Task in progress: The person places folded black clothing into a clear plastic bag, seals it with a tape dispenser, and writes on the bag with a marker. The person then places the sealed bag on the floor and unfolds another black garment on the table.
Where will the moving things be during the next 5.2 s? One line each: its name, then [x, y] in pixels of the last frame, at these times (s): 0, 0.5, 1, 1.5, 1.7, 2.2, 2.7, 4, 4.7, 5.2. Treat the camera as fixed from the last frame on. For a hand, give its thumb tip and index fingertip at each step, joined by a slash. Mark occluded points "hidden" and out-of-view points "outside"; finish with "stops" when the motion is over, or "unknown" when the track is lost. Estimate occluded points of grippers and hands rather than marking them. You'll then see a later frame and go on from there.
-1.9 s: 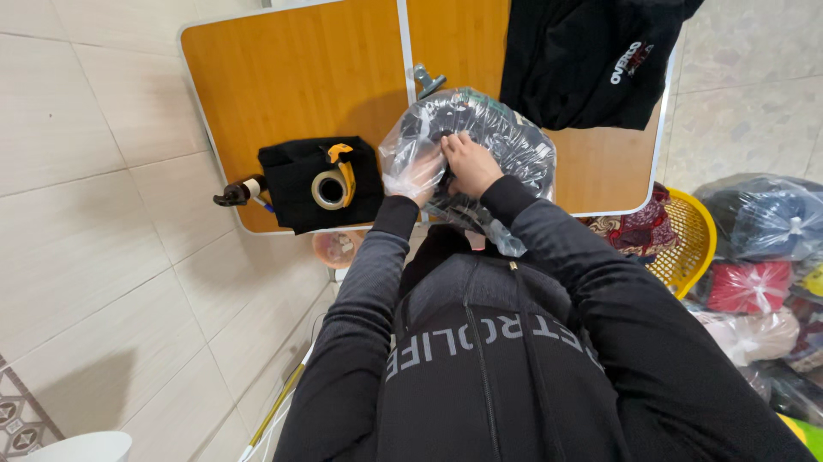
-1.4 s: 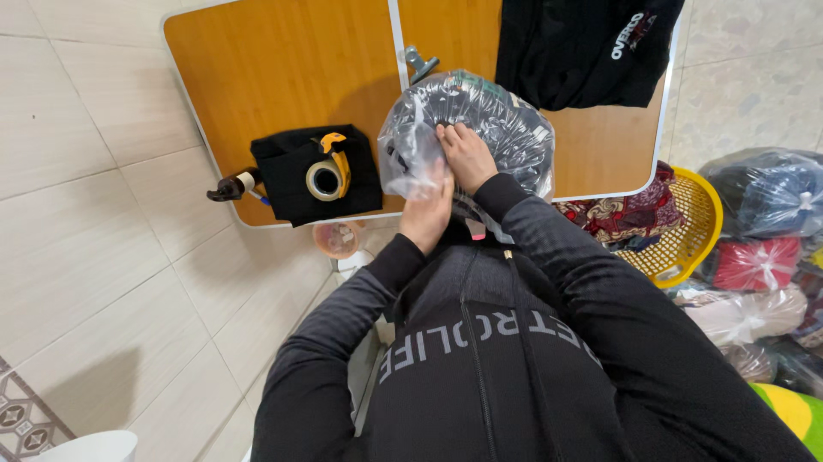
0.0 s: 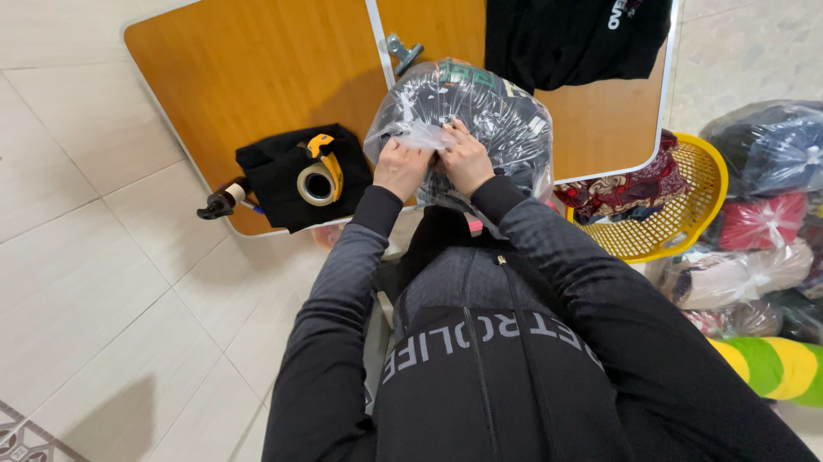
yellow tape dispenser: [321, 176] [321, 176] [321, 176] [321, 176] [321, 176] [321, 176] [321, 176] [318, 177] [451, 151] [422, 151]
left hand: [426, 154]/[429, 144] [421, 157]/[433, 143] [422, 160]/[441, 144] [424, 154]/[423, 145] [423, 155]/[424, 144] [429, 151]/[423, 149] [413, 177]/[402, 157] [332, 189]/[325, 196] [440, 182]/[445, 178] [421, 173]/[421, 174]

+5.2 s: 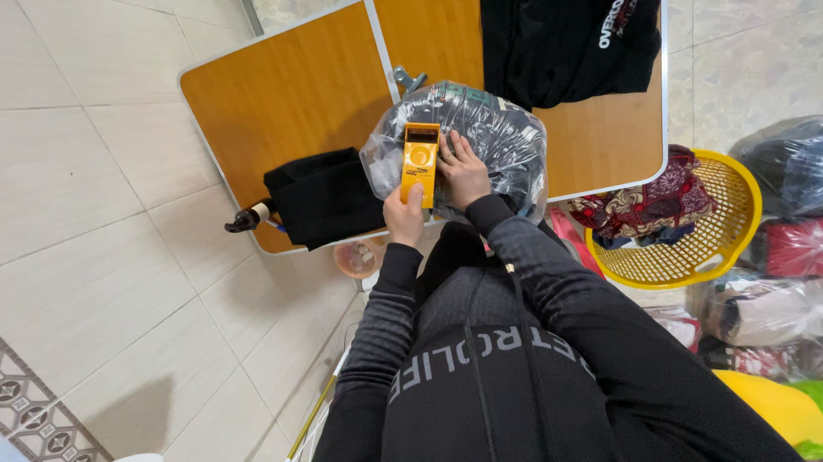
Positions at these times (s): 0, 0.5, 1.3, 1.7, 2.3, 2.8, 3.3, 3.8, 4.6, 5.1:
clear plastic bag of dark clothes: [458, 148] [457, 150] [455, 146] [453, 146] [448, 147] [444, 152] [441, 158] [436, 153] [433, 154] [441, 150]
yellow tape dispenser: [419, 163] [417, 166] [419, 166] [430, 180] [431, 220] [432, 234] [433, 232] [432, 242] [427, 248] [427, 251]
left hand: [418, 183]/[419, 185] [415, 185]/[417, 188] [421, 185]/[423, 188] [438, 203]/[436, 205] [437, 248]/[431, 250] [441, 261]/[433, 265] [442, 262]/[433, 260] [451, 258]/[438, 261] stops
right hand: [441, 170]/[436, 151] [441, 176]/[438, 155] [441, 172]/[452, 128] [443, 154]/[447, 119] [441, 158]/[433, 130] [431, 174]/[427, 137] [440, 168]/[420, 134] [387, 208]/[376, 202] [399, 223]/[384, 215] [412, 211]/[407, 213]

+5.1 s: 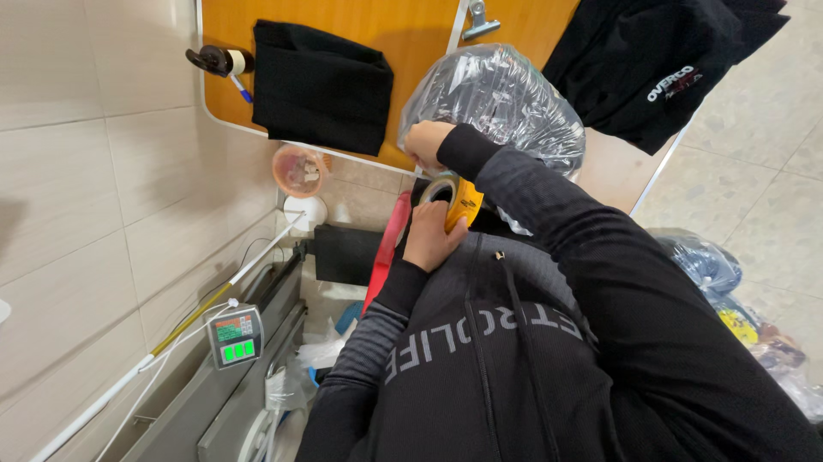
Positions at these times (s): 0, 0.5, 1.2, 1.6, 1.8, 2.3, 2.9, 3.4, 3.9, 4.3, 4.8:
clear plastic bag of dark clothes: [494, 118] [489, 121] [485, 124] [478, 124] [478, 121] [477, 123] [481, 122] [491, 116] [488, 107] [490, 101] [487, 112]
yellow tape dispenser: [453, 201] [452, 197] [450, 197] [449, 191] [447, 190] [447, 190] [457, 191] [457, 187] [459, 185] [448, 198] [432, 204]
left hand: [465, 221]/[446, 219] [466, 223]/[451, 215] [468, 220]/[452, 213] [467, 219]/[451, 213] [466, 218]/[451, 214] [466, 215]/[451, 209] [466, 226]/[450, 219] [461, 221]/[446, 214] [460, 221]/[445, 218] [451, 234]/[433, 232] [437, 225]/[418, 233]
right hand: [432, 162]/[425, 162] [434, 170]/[412, 165] [424, 184]/[412, 176] [431, 160]/[412, 163] [431, 162]/[426, 163] [429, 154]/[432, 149] [437, 124]/[421, 123] [504, 153]/[495, 89] [477, 131]/[465, 93] [470, 142]/[469, 87] [473, 159]/[480, 83]

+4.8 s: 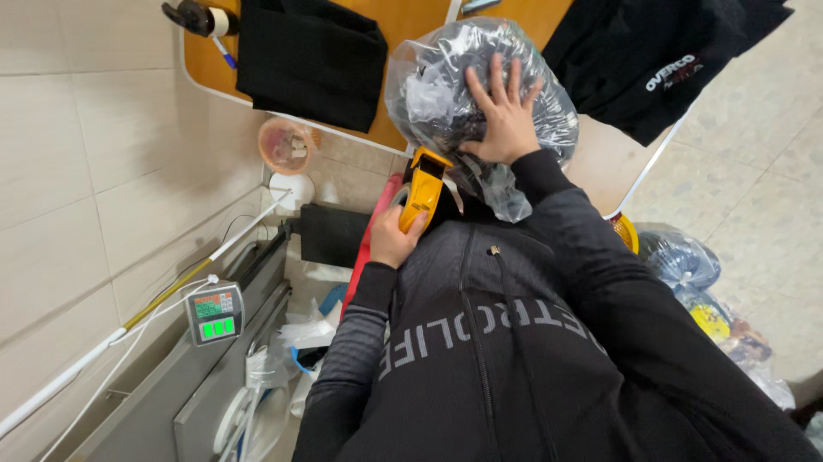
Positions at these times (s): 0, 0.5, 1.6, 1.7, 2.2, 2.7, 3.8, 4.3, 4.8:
clear plastic bag of dark clothes: [482, 100] [480, 107] [473, 104] [472, 104] [479, 111] [478, 110] [496, 91] [515, 82] [518, 92]
yellow tape dispenser: [420, 191] [428, 176] [410, 185] [415, 184] [407, 197] [384, 202] [300, 0] outside outside
left hand: [424, 213]/[405, 220] [441, 192]/[419, 204] [412, 211]/[394, 220] [422, 209]/[401, 220] [428, 208]/[409, 217] [391, 218]/[377, 230] [305, 1]/outside outside [502, 49]/[518, 39]
right hand: [465, 148]/[476, 69] [440, 146]/[474, 66] [430, 142]/[432, 158] [428, 142]/[431, 159] [439, 142]/[436, 155] [420, 175]/[416, 200] [450, 135]/[455, 137] [487, 123]/[509, 82] [537, 124]/[545, 109]

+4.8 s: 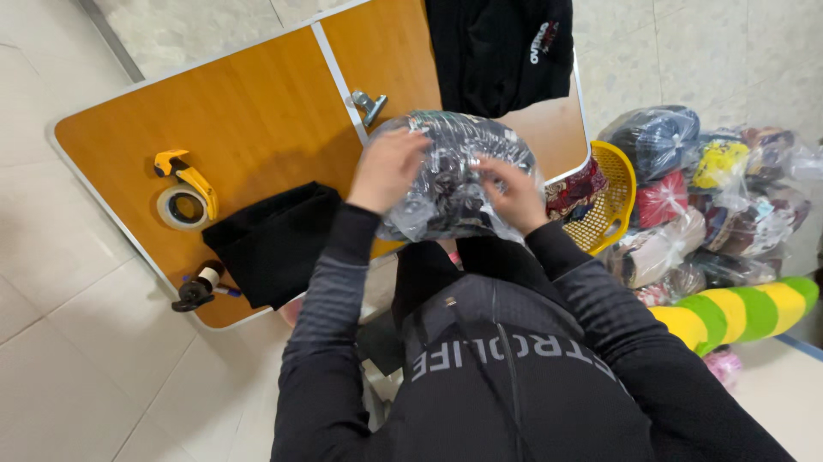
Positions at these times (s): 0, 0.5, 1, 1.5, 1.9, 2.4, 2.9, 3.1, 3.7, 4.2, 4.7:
clear plastic bag of dark clothes: [450, 175] [475, 184] [476, 186] [458, 179] [466, 189] [449, 205] [435, 196] [433, 208] [413, 216] [412, 216] [434, 215]
blue marker: [224, 289] [224, 289] [224, 289] [224, 289] [224, 289] [224, 289] [224, 289] [224, 289] [224, 289] [224, 289] [206, 341]
left hand: [415, 159]/[420, 142] [451, 217]/[407, 190] [422, 221]/[412, 206] [427, 211]/[408, 210] [441, 228]/[426, 228] [440, 210]/[423, 176] [441, 217]/[422, 176] [437, 214]/[422, 180] [227, 336]/[216, 343] [213, 318]/[195, 318] [216, 341]/[227, 341]
right hand: [482, 184]/[478, 168] [531, 199]/[548, 201] [520, 205]/[519, 203] [514, 191]/[512, 187] [529, 178]/[523, 172] [471, 188]/[470, 149] [441, 204]/[433, 173] [442, 231]/[440, 180] [431, 235]/[406, 196] [430, 219]/[413, 193] [439, 232]/[426, 199]

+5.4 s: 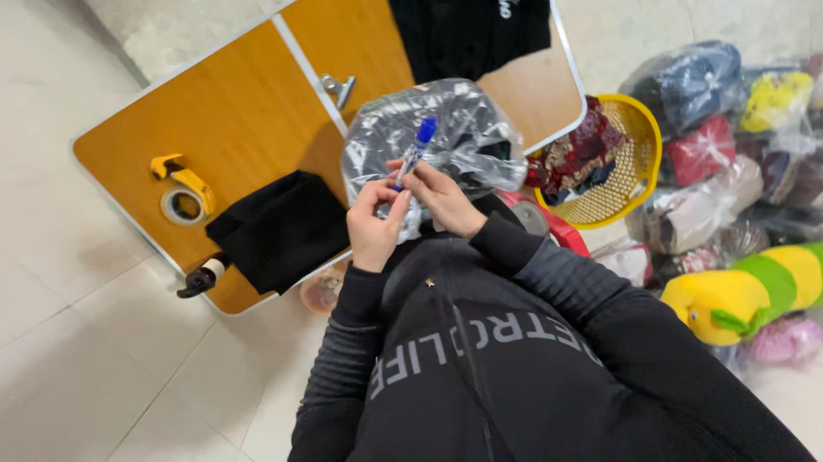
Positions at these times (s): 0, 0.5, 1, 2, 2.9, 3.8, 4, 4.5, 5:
blue marker: [414, 153] [471, 157] [619, 57] [455, 106] [448, 107] [442, 154] [441, 148] [431, 154] [438, 152]
left hand: [403, 194]/[395, 196] [476, 194]/[466, 200] [450, 207]/[451, 218] [414, 161]/[394, 132] [413, 163]/[392, 137] [419, 172]/[381, 132] [420, 160]/[382, 118] [423, 166]/[385, 127] [426, 166]/[388, 126]
right hand: [407, 181]/[393, 166] [483, 166]/[468, 173] [634, 54]/[600, 59] [428, 94]/[440, 92] [421, 100]/[430, 97] [451, 164]/[421, 137] [444, 162]/[424, 125] [444, 166]/[423, 133] [454, 160]/[427, 133]

